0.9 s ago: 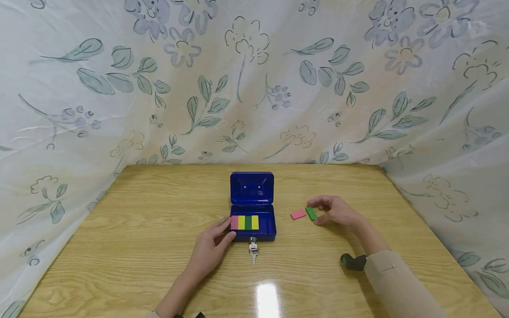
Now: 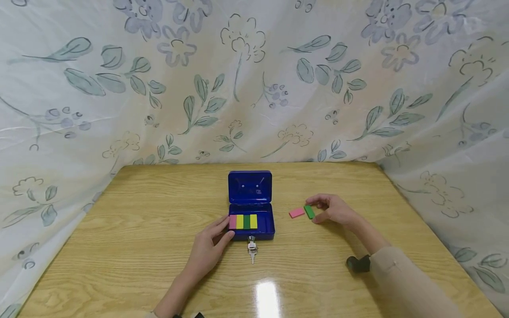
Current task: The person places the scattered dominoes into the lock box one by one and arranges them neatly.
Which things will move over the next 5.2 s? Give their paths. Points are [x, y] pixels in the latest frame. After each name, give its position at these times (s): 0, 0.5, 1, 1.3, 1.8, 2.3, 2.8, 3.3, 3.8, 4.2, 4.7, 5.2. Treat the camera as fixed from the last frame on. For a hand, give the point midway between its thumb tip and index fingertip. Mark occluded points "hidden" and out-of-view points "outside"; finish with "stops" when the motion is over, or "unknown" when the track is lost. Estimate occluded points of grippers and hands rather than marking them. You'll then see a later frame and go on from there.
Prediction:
green domino: [309, 212] [311, 212] [313, 212] [316, 208] [309, 207] [295, 211] [288, 211] [283, 211] [274, 212] [268, 214] [266, 216] [263, 221]
right hand: [311, 212] [312, 213] [315, 212] [317, 210] [310, 208] [296, 212] [289, 213] [283, 213] [274, 213] [268, 216] [266, 218] [263, 222]

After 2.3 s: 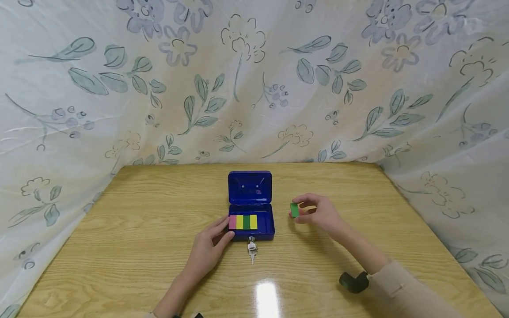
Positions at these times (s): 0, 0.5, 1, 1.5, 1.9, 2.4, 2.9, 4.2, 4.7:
green domino: [294, 210] [288, 211] [283, 211] [273, 211] [267, 214] [265, 215] [262, 221] stops
right hand: [295, 212] [288, 213] [282, 213] [273, 212] [267, 215] [265, 218] [262, 221] stops

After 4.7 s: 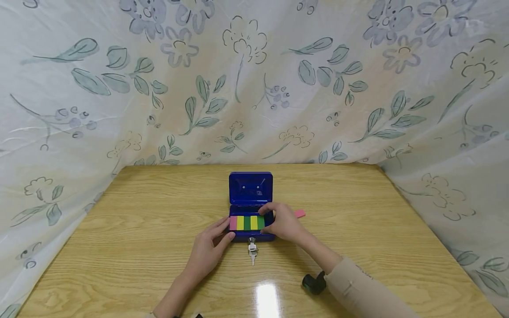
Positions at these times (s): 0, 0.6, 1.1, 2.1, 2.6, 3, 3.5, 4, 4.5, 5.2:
right hand: [261, 223] [261, 223] [265, 222] [300, 214] [302, 215] [299, 215] [295, 217] stops

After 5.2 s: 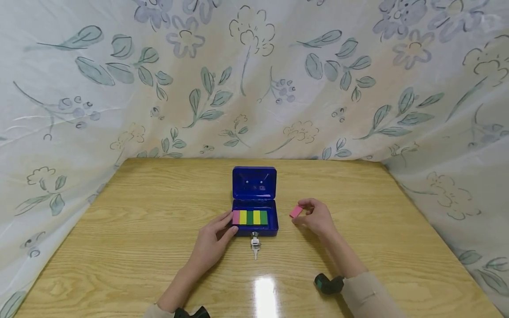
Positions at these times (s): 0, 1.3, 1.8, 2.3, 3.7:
pink domino: [296, 212] [296, 206] [290, 207] [280, 209] [269, 216]
right hand: [298, 213] [299, 206] [292, 206] [281, 209] [269, 218]

